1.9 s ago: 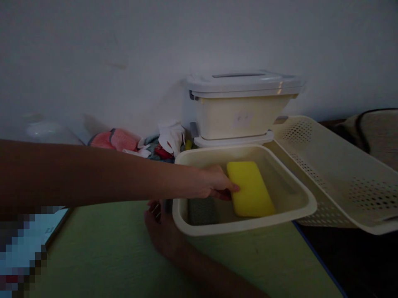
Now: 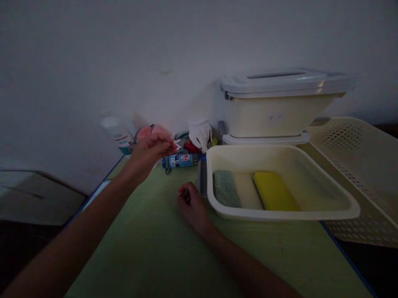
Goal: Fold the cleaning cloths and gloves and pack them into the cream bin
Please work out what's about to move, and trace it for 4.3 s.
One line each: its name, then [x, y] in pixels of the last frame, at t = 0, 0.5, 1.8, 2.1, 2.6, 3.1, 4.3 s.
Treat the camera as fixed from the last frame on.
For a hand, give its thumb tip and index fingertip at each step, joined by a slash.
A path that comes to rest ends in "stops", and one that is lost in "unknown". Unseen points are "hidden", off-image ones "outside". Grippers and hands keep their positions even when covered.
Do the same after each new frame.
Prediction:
small bottle with blue label: [181, 161] [179, 160] [188, 173] [188, 173] [192, 167] stops
left hand: [171, 144]/[171, 143] [166, 168]/[162, 159] [179, 184]/[186, 168] [184, 184]/[187, 169] [191, 181]/[183, 172] [182, 175]/[181, 169] unknown

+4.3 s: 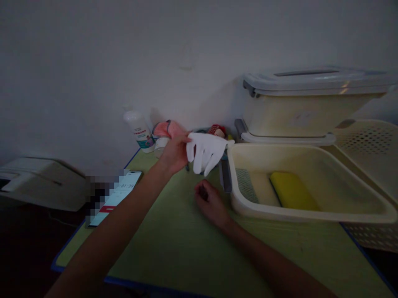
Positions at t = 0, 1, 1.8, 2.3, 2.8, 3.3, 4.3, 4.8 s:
white glove: hidden [189, 189] [190, 184] [191, 183] [191, 188] [190, 189] [188, 191] [179, 201]
white glove: [185, 142] [185, 142] [185, 142] [185, 142] [185, 142] [185, 142] [191, 141] [203, 185]
right hand: [197, 195]/[196, 192] [193, 205]/[193, 213] [202, 202]/[187, 193] [204, 202]/[188, 195] [204, 199]/[194, 202] [194, 201]/[194, 202] [191, 207]/[192, 207] [187, 217]/[189, 218]

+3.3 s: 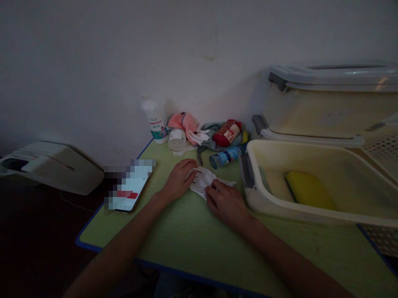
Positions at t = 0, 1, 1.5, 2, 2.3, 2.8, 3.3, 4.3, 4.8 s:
white glove: [204, 182] [204, 185] [194, 194] [188, 204] [179, 201] [201, 218] [208, 215] [214, 231] [213, 227]
white glove: [199, 135] [210, 135] [224, 179] [215, 199] [202, 196] [179, 171] [180, 187] stops
left hand: [196, 170]/[200, 168] [202, 113]/[202, 112] [196, 156]/[190, 158] [202, 182]/[199, 177] [185, 169]/[187, 169] [191, 182]/[197, 182] [201, 229]/[199, 226] [212, 225]/[217, 215] [215, 245]/[219, 203]
right hand: [209, 194]/[208, 195] [206, 200]/[206, 200] [202, 209]/[203, 210] [200, 209]/[189, 197] [201, 220]/[195, 214] [219, 232]/[204, 230] [219, 224]/[212, 219] [224, 241]/[218, 229] [216, 236]/[214, 201]

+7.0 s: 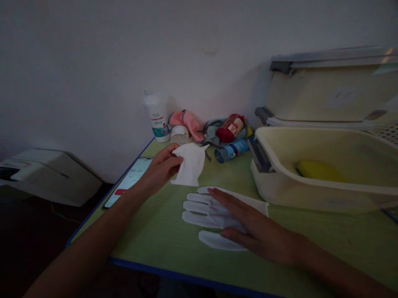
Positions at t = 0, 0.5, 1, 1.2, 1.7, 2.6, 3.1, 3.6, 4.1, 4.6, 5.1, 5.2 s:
white glove: [190, 163] [225, 180] [228, 198] [225, 197] [226, 189] [233, 223] [231, 222] [228, 217] stops
left hand: [186, 160]/[183, 156] [215, 211]/[220, 196] [196, 185]/[212, 180] [184, 169]/[204, 167] [178, 161]/[193, 162] [204, 199]/[210, 188] [209, 197]/[208, 188] [205, 184]/[203, 182] [202, 183]/[204, 179] [208, 183]/[202, 179] [203, 187]/[201, 178] [203, 186]/[202, 175]
right hand: [221, 232]/[209, 193] [238, 192]/[228, 169] [257, 215]/[230, 196] [245, 207]/[234, 195] [245, 190]/[243, 181] [258, 233]/[245, 201] [257, 221]/[242, 204] [254, 214]/[243, 194] [253, 212]/[243, 192] [261, 211]/[248, 190] stops

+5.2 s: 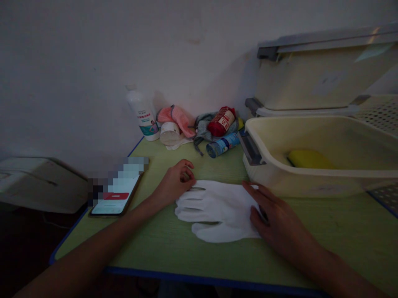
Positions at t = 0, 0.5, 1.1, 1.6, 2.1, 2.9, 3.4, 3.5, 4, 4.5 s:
white glove: [221, 211] [221, 211] [211, 194] [207, 190] [209, 191] [211, 194] [201, 195] stops
left hand: [195, 182]/[194, 171] [192, 182]/[193, 185] [209, 199]/[211, 195] [210, 210]/[214, 213] [206, 209]/[215, 215] [206, 200]/[210, 202] [176, 185]/[174, 187] [175, 187]/[173, 188] [174, 181]/[173, 182] [169, 193]/[167, 195]
right hand: [255, 204]/[239, 184] [257, 205]/[244, 192] [251, 197]/[237, 202] [242, 220]/[238, 226] [244, 217]/[240, 224] [238, 200]/[232, 205] [214, 193]/[207, 180] stops

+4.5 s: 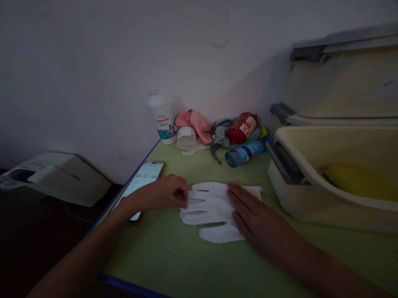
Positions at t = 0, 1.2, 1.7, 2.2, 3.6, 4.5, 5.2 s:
white glove: [220, 210] [220, 210] [219, 210] [220, 210] [225, 211] [226, 205] [226, 202]
left hand: [185, 204]/[183, 205] [187, 211]/[185, 212] [194, 215]/[198, 218] [205, 229]/[202, 234] [228, 237]/[226, 198] [217, 247]/[224, 239] [220, 228]/[226, 229]
right hand: [236, 210]/[224, 193] [235, 209]/[225, 193] [234, 210]/[225, 193] [234, 210]/[225, 192] [234, 212]/[228, 189] [235, 239]/[236, 239] [235, 226]/[236, 236]

